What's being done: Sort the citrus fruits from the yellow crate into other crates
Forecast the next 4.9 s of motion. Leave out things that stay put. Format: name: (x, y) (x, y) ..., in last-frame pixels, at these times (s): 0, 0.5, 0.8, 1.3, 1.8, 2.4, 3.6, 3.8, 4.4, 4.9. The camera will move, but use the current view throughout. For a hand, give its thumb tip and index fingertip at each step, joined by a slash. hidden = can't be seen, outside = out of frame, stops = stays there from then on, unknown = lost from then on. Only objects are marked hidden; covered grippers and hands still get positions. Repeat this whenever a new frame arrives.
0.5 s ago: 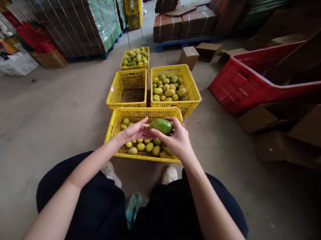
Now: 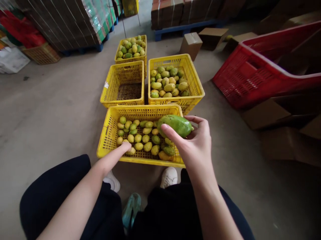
large green fruit: (175, 126) (180, 122) (177, 123) (169, 119) (141, 130) (152, 139) (132, 137) (129, 138) (132, 140) (117, 133)
oval yellow fruit: (139, 146) (139, 146) (140, 145) (142, 142) (115, 120) (118, 129) (107, 126) (106, 126) (109, 138) (109, 148)
right hand: (164, 125)/(184, 118) (168, 121)/(185, 114) (166, 122)/(182, 114) (157, 120)/(172, 113) (138, 125)/(141, 121) (158, 113)/(147, 121) (134, 123)/(126, 118) (132, 127)/(124, 119) (134, 122)/(129, 122) (105, 143)/(106, 128)

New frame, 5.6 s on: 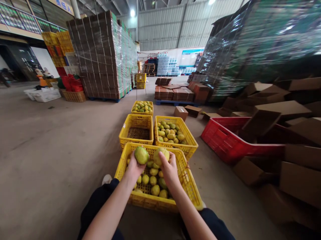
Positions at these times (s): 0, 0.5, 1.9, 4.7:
large green fruit: (141, 155) (141, 155) (143, 160) (141, 148)
oval yellow fruit: (161, 157) (157, 159) (160, 163) (160, 153)
left hand: (138, 149)/(141, 146) (139, 149)/(143, 147) (140, 149)/(146, 152) (147, 152)/(141, 140)
right hand: (160, 151)/(165, 152) (161, 150)/(157, 152) (161, 152)/(155, 156) (158, 155)/(160, 147)

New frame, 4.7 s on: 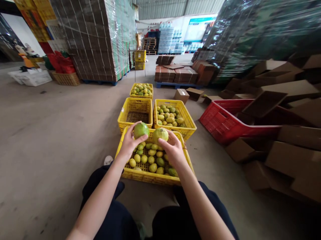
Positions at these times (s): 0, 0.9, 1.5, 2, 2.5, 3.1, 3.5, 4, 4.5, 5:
large green fruit: (141, 131) (144, 145) (145, 144) (153, 143) (155, 140) (165, 141) (161, 144) (170, 148) (174, 150) (170, 147)
oval yellow fruit: (160, 136) (152, 139) (141, 136) (141, 138) (142, 137) (140, 136) (138, 138) (148, 141) (149, 140) (140, 141)
left hand: (147, 135)/(141, 124) (140, 136)/(144, 133) (135, 131)/(141, 133) (136, 130)/(142, 133) (137, 128)/(145, 131) (134, 130)/(141, 130) (134, 132)/(139, 130) (145, 134)/(151, 132) (147, 132)/(153, 133) (137, 132)/(140, 131)
right hand: (158, 138)/(161, 130) (152, 138)/(150, 131) (140, 149)/(144, 134) (147, 147)/(153, 135) (149, 146)/(155, 134) (165, 135)/(167, 135) (161, 138)/(162, 138) (171, 142)/(167, 141) (176, 138)/(173, 141) (172, 137)/(167, 140)

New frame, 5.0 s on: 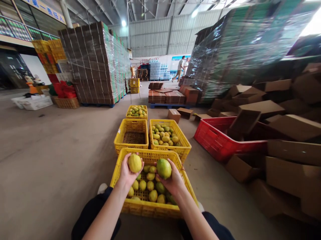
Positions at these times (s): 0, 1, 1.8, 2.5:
large green fruit: (164, 168) (160, 170) (155, 163) (156, 158)
oval yellow fruit: (134, 163) (134, 164) (138, 157) (137, 152)
left hand: (132, 154)/(135, 152) (130, 157)/(133, 156) (132, 151)/(142, 154) (142, 156)/(134, 146)
right hand: (165, 158)/(160, 161) (159, 161)/(157, 162) (156, 157)/(154, 158) (149, 160)/(161, 152)

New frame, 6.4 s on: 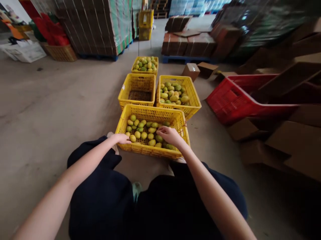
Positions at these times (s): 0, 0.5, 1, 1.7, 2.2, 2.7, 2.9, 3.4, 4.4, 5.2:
smooth round yellow fruit: (133, 138) (133, 138) (136, 136) (174, 143) (198, 135) (198, 134) (188, 134) (181, 119) (171, 112) (169, 109)
ridged yellow fruit with green end: hidden (139, 144) (139, 144) (139, 144) (139, 144) (144, 138) (146, 136) (149, 111) (152, 113) (150, 110)
right hand: (157, 132)/(156, 132) (167, 165)/(164, 154) (168, 169)/(163, 157) (168, 146)/(171, 136) (190, 136)/(193, 125) (192, 137)/(194, 127) (183, 138)/(186, 128) (178, 124)/(179, 110) (168, 120)/(176, 107) (162, 114)/(173, 106)

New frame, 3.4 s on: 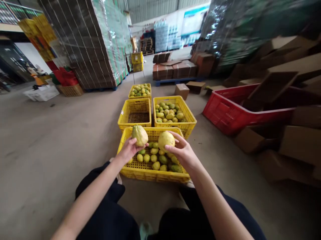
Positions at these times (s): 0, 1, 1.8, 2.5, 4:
smooth round yellow fruit: (167, 141) (160, 136) (157, 134) (152, 136) (145, 139)
ridged yellow fruit with green end: (140, 136) (143, 137) (140, 135) (130, 134) (133, 144)
left hand: (138, 137)/(142, 136) (147, 146)/(140, 132) (146, 144)/(137, 130) (131, 134)/(131, 128) (131, 136)/(133, 133)
right hand: (165, 146)/(166, 133) (158, 143)/(162, 131) (150, 139)/(160, 130) (151, 131)/(154, 129) (142, 136)/(144, 132)

